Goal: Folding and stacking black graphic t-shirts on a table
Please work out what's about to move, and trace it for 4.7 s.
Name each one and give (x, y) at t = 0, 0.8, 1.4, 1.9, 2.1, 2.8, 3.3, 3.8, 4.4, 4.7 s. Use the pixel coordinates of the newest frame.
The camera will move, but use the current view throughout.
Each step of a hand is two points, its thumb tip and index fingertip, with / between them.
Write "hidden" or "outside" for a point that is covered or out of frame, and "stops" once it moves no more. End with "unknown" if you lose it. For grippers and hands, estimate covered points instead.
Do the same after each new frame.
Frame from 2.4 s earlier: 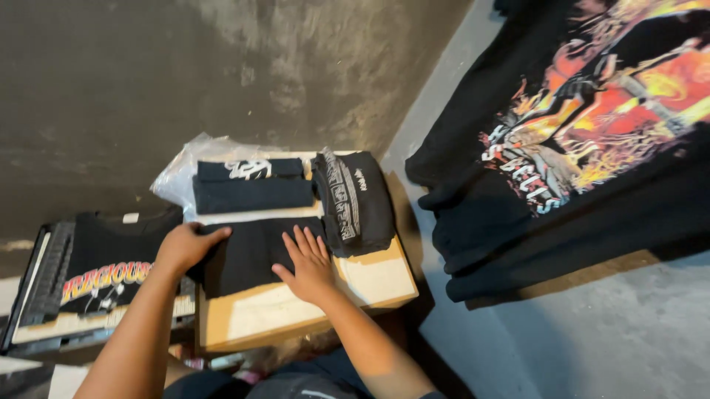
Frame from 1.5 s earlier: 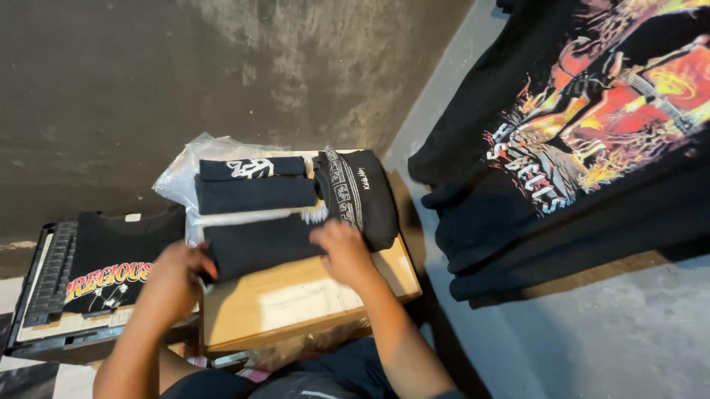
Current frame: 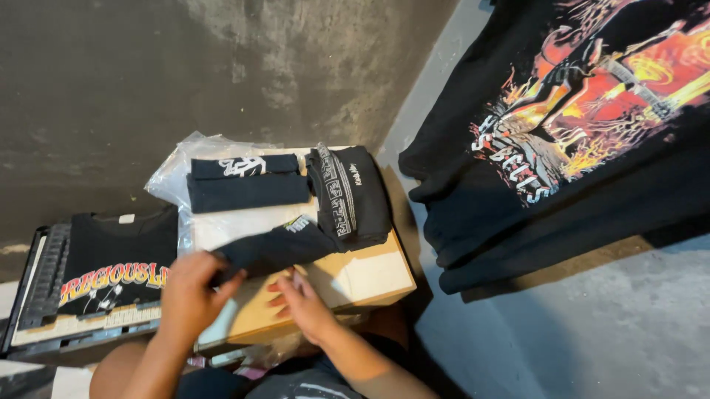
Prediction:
black t-shirt with small yellow and white logo: (270, 250) (258, 244) (260, 243) (265, 249) (264, 240) (291, 262) (285, 254) (272, 252) (274, 265) (255, 242)
left hand: (243, 276)/(226, 273) (246, 256)/(230, 229) (249, 243)/(226, 233) (268, 244)/(243, 215) (269, 244)/(245, 208) (285, 236)/(289, 219) (272, 245)/(253, 223) (264, 269)/(237, 247) (242, 277)/(261, 248) (212, 226)/(204, 205)
right hand: (281, 277)/(275, 279) (276, 247)/(284, 225) (271, 234)/(289, 219) (281, 239)/(290, 216) (274, 234)/(280, 214) (282, 260)/(289, 243) (287, 255)/(292, 232) (269, 275)/(265, 249) (316, 252)/(298, 226) (305, 213)/(302, 196)

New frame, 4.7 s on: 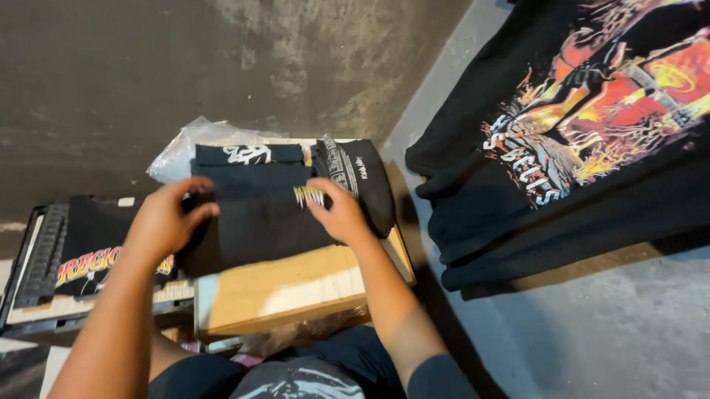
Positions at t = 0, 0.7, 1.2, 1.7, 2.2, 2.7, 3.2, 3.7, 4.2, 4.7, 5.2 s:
black t-shirt with small yellow and white logo: (260, 227) (236, 196) (241, 187) (233, 173) (221, 182) (220, 200) (230, 185) (237, 177) (251, 184) (262, 194) (261, 229)
left hand: (217, 209)/(209, 187) (260, 238)/(253, 211) (254, 225)/(237, 197) (256, 235)/(255, 212) (255, 233)/(246, 209) (260, 236)/(247, 207) (255, 234)/(250, 202) (249, 235)/(223, 211) (234, 183)/(223, 168) (204, 158)/(209, 154) (221, 141)/(221, 134)
right hand: (311, 200)/(309, 183) (269, 239)/(272, 212) (271, 225)/(270, 201) (268, 234)/(277, 207) (268, 233)/(277, 207) (271, 235)/(277, 207) (268, 233)/(270, 206) (272, 232)/(286, 210) (266, 240)/(271, 214) (267, 243)/(272, 217) (268, 237)/(276, 207)

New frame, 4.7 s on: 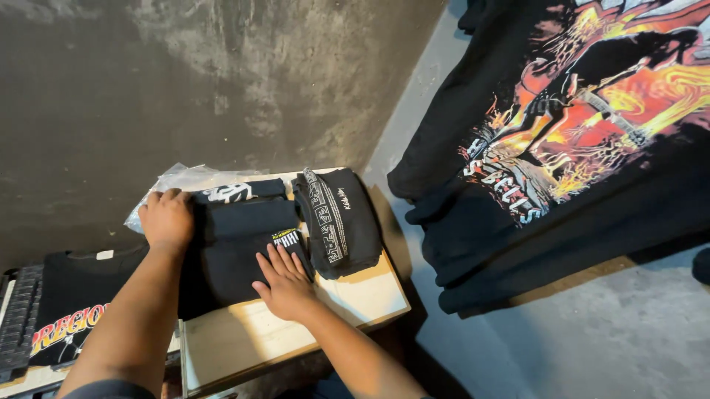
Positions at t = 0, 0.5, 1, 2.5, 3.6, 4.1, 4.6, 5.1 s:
black t-shirt with small yellow and white logo: (238, 272) (241, 310) stops
black t-shirt with white graffiti lettering: (238, 208) (242, 199) (240, 226) (237, 240) (240, 275) (242, 283) (241, 287) (240, 242)
left hand: (183, 203)/(189, 198) (199, 187)/(199, 179) (194, 211)/(197, 201) (179, 205)/(176, 197) (241, 289)/(223, 259) (197, 284)/(184, 263) (179, 292)/(181, 282) (188, 243)/(184, 234)
right hand: (256, 285)/(259, 257) (257, 278)/(262, 246) (296, 215)/(287, 201) (302, 197)/(300, 188) (268, 270)/(282, 238) (288, 272)/(277, 232) (299, 275)/(305, 256) (283, 235)/(292, 206)

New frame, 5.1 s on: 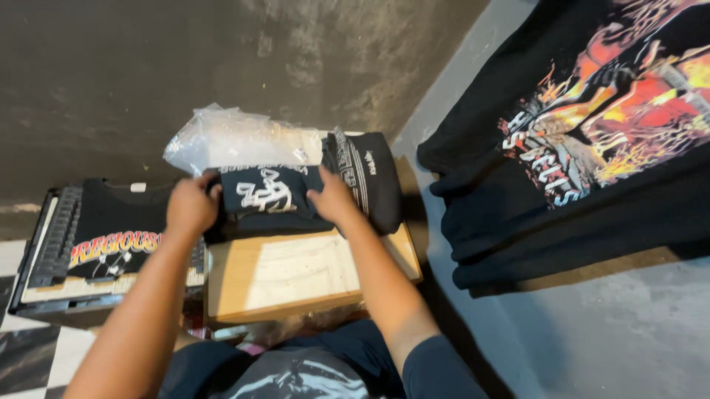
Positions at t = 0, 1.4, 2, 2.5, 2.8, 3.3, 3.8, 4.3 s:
left hand: (217, 186)/(214, 177) (217, 229)/(228, 192) (201, 157)/(187, 137) (253, 200)/(248, 175) (273, 215)/(273, 186) (272, 217)/(269, 188) (228, 247)/(236, 200) (199, 209)/(201, 188)
right hand: (308, 193)/(319, 166) (312, 208)/(305, 196) (312, 152)/(329, 139) (285, 199)/(294, 178) (288, 206)/(291, 182) (280, 219)/(283, 190) (316, 233)/(304, 201) (321, 209)/(318, 192)

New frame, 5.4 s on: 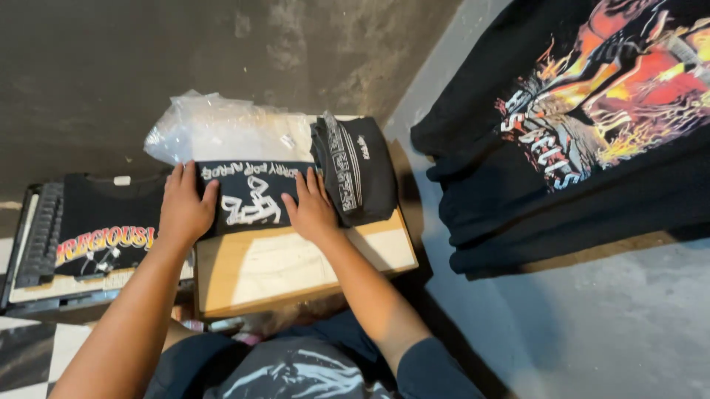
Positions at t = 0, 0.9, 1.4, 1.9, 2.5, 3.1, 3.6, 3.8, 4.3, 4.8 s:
black t-shirt with white graffiti lettering: (251, 198) (254, 200) (251, 203) (255, 212) (257, 190) (238, 157) (237, 158) (236, 154) (236, 160) (238, 162)
left hand: (215, 180)/(192, 161) (196, 196)/(161, 200) (251, 225)/(233, 234) (238, 212)/(205, 204) (243, 188)/(223, 174) (225, 173)/(202, 148) (225, 178)/(201, 151) (252, 191)/(245, 165) (249, 220)/(224, 179) (274, 231)/(259, 192)
right hand: (284, 196)/(299, 175) (284, 231)/(305, 211) (267, 193)/(278, 177) (269, 207)/(273, 183) (264, 187)/(276, 180) (254, 163)/(272, 145) (257, 174)/(274, 149) (255, 186)/(261, 155) (253, 216)/(258, 184) (340, 163)/(354, 142)

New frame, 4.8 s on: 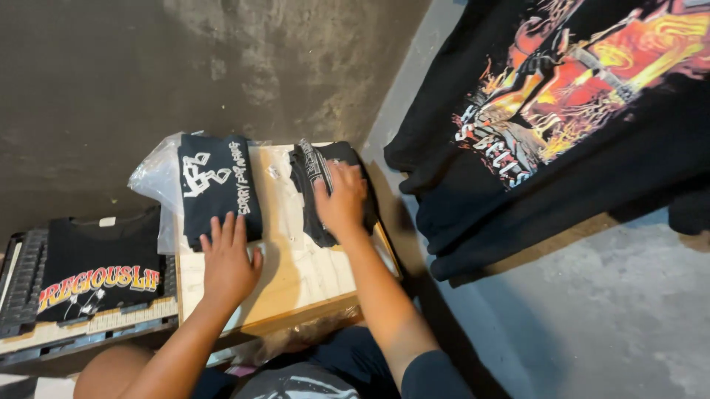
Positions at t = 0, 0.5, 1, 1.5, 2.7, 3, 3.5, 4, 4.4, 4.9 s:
black t-shirt with white patterned band and signature: (333, 193) (331, 193) (329, 192) (331, 193) (332, 195) (328, 198) (326, 212) (310, 219) (221, 154) (211, 176)
left hand: (257, 255)/(240, 218) (252, 220)/(232, 193) (251, 220)/(231, 193) (251, 219)/(232, 193) (251, 252)/(231, 214) (282, 216)/(274, 207) (313, 215)/(299, 221) (299, 211)/(288, 201) (209, 173)/(171, 145) (227, 203)/(224, 178)
right hand: (317, 184)/(328, 164) (323, 190)/(339, 171) (324, 204)/(344, 182) (315, 216)/(347, 185) (327, 185)/(354, 178) (329, 183)/(349, 176) (332, 222)/(339, 205) (323, 218)/(321, 210) (238, 168)/(263, 150) (237, 231)/(230, 188)

